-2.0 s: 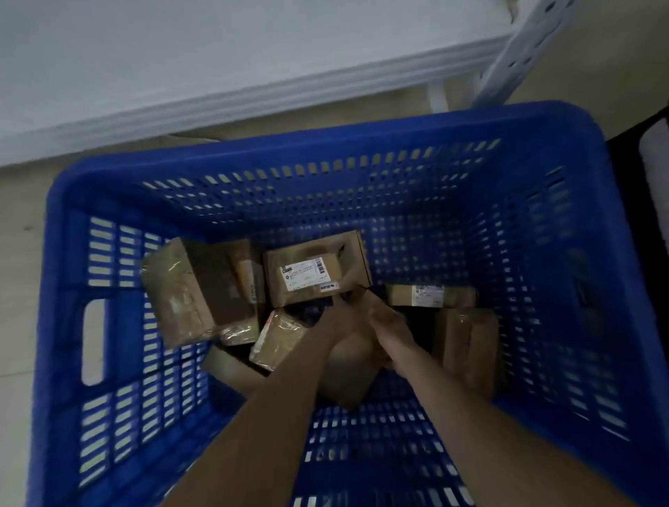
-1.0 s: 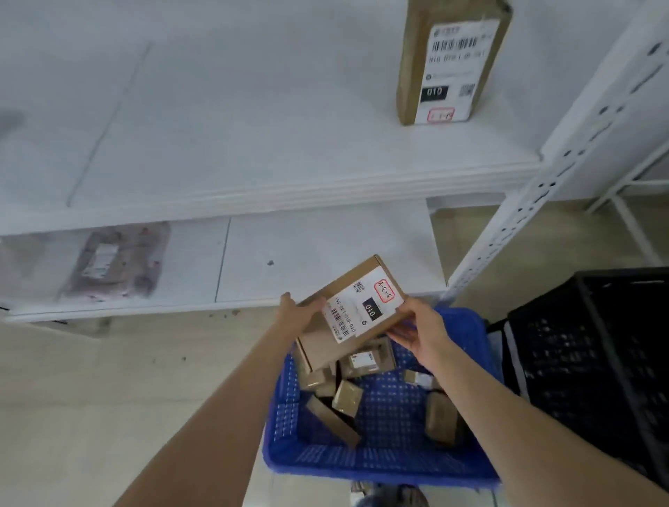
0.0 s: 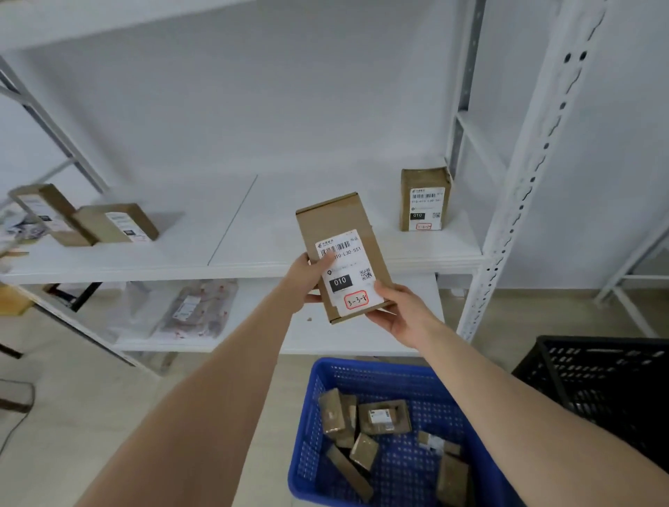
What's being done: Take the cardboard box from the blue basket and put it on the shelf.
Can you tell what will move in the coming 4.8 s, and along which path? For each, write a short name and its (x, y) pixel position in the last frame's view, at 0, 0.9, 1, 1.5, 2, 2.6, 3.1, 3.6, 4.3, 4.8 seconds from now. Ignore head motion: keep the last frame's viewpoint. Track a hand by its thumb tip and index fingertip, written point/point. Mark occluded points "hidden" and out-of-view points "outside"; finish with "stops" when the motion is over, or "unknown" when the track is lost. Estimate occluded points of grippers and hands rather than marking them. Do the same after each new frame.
tall flat cardboard box with 010 label: (344, 257) (352, 222) (344, 220) (294, 214) (298, 207) (314, 213) (312, 212) (308, 210) (312, 210) (313, 201)
left hand: (336, 254)/(332, 259) (333, 226)/(319, 205) (327, 221)/(304, 198) (289, 196)/(265, 169) (287, 196)/(280, 180) (302, 203)/(292, 185) (291, 196)/(312, 171) (290, 213)/(303, 183) (297, 207)/(307, 180) (300, 197)/(310, 171)
right hand: (371, 287)/(374, 288) (364, 266)/(375, 255) (358, 263)/(369, 252) (313, 251)/(329, 238) (321, 243)/(333, 227) (341, 245)/(345, 232) (336, 247)/(342, 232) (331, 209)/(329, 174) (324, 252)/(345, 239) (324, 250)/(348, 229)

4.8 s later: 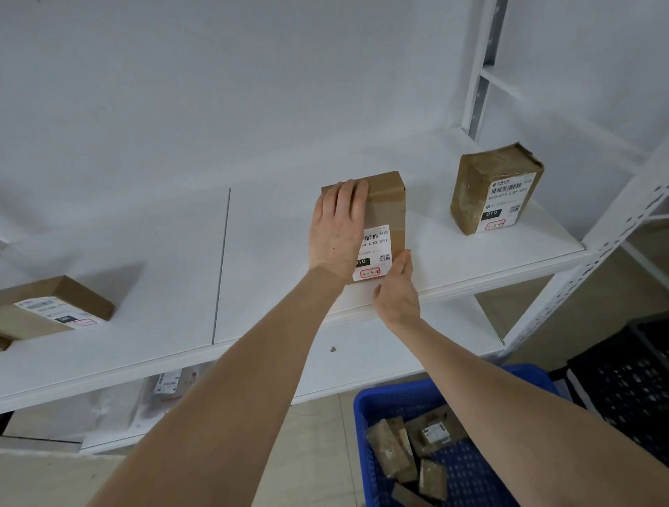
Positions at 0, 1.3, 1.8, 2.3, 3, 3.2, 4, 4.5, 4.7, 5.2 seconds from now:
tall flat cardboard box with 010 label: (371, 228) (363, 206) (362, 206) (362, 206) (361, 205) (361, 205) (356, 208) stops
left hand: (347, 224)/(358, 184) (337, 203)/(348, 163) (334, 205)/(347, 165) (331, 201)/(346, 161) (334, 204)/(352, 153) (335, 205)/(352, 152) (367, 314)/(375, 275) (419, 431)/(418, 393) (463, 450)/(452, 419) (496, 465)/(485, 448)
right hand: (384, 287)/(409, 251) (376, 268)/(391, 237) (371, 269)/(385, 237) (371, 270)/(383, 236) (383, 273)/(387, 236) (385, 273)/(388, 235) (407, 326)/(408, 282) (473, 423)/(466, 378) (512, 443)/(501, 402) (504, 474)/(510, 447)

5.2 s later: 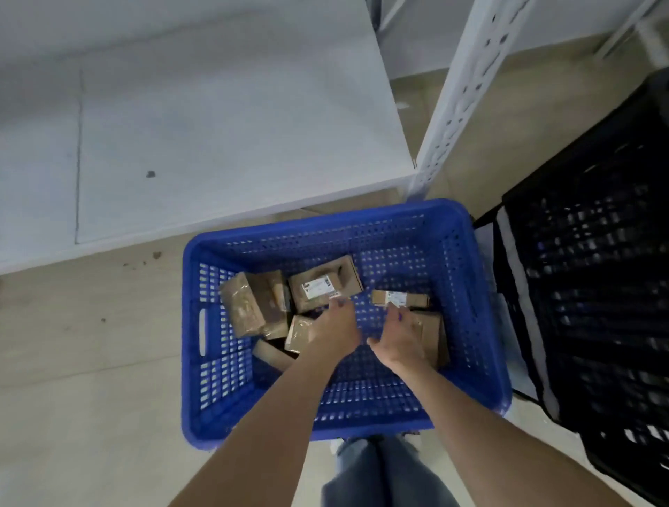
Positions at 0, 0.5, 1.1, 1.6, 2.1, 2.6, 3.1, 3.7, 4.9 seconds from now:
small cardboard box with red-marked label: (428, 337) (423, 339) (326, 281) (225, 184) hidden hidden hidden hidden outside
left hand: (353, 326)/(349, 306) (364, 339)/(361, 320) (297, 270)/(302, 291) (61, 140)/(44, 133) unknown
right hand: (366, 336)/(387, 304) (388, 331)/(423, 305) (316, 269)/(314, 261) (133, 139)/(152, 105) unknown

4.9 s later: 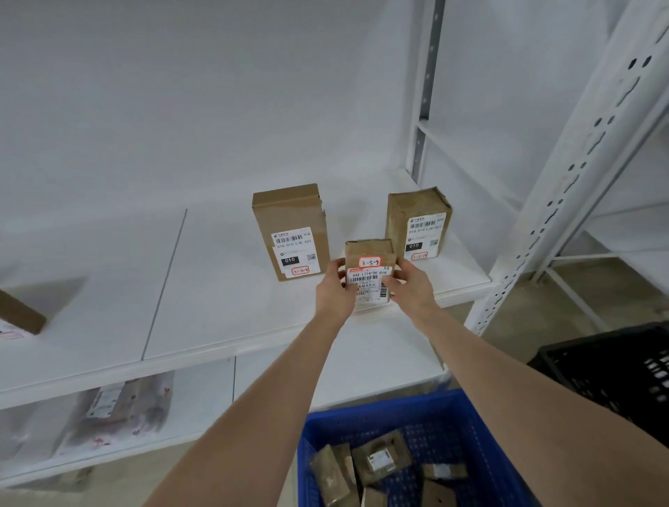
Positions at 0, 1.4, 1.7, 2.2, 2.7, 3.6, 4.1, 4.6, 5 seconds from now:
small cardboard box with red-marked label: (370, 272) (369, 276) (370, 265) (365, 247) (363, 241) stops
left hand: (350, 284)/(344, 260) (341, 290)/(360, 268) (344, 282)/(362, 260) (338, 261)/(355, 243) (335, 260)/(352, 240) (344, 249)/(359, 212) (344, 291)/(359, 255) (371, 408)/(378, 382) (397, 477)/(391, 462)
right hand: (383, 279)/(381, 261) (391, 301)/(380, 290) (388, 293)/(378, 280) (380, 274)/(378, 259) (372, 270)/(380, 248) (372, 274)/(376, 248) (381, 302)/(388, 269) (418, 402)/(415, 381) (425, 477)/(434, 459)

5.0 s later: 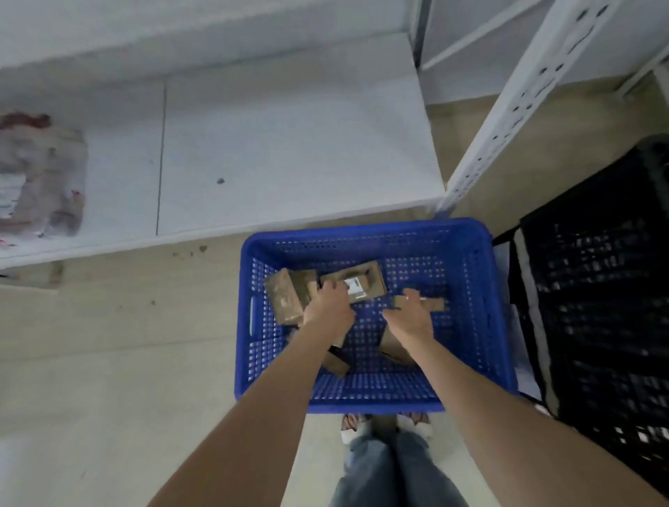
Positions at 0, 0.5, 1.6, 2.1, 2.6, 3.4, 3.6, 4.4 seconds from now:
cardboard box with 060 label: (396, 346) (402, 336) (268, 180) hidden hidden hidden hidden hidden
left hand: (343, 305)/(341, 289) (390, 327)/(382, 326) (230, 128)/(253, 191) unknown
right hand: (382, 309)/(401, 291) (404, 323)/(424, 322) (323, 179)/(319, 170) unknown

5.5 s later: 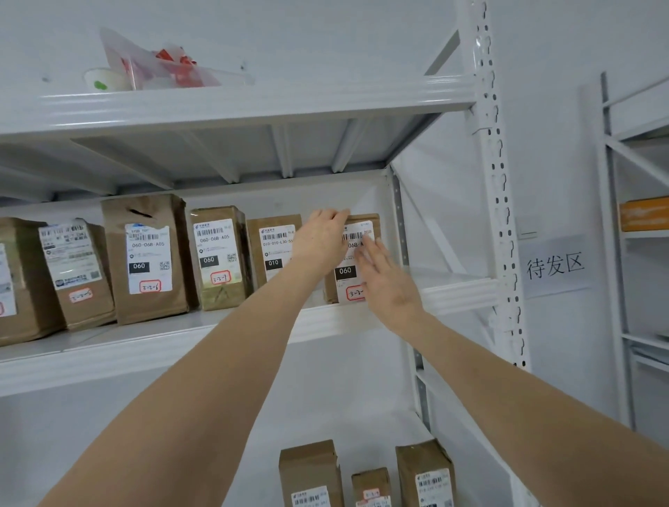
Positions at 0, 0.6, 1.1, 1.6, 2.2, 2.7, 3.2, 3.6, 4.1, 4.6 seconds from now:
left hand: (345, 232)/(345, 200) (326, 238)/(340, 212) (323, 241)/(336, 217) (325, 246)/(332, 214) (332, 374)/(337, 332) outside outside outside outside outside
right hand: (369, 277)/(360, 240) (363, 278)/(348, 254) (354, 274)/(344, 262) (351, 268)/(346, 250) (367, 364)/(366, 321) outside outside outside outside outside

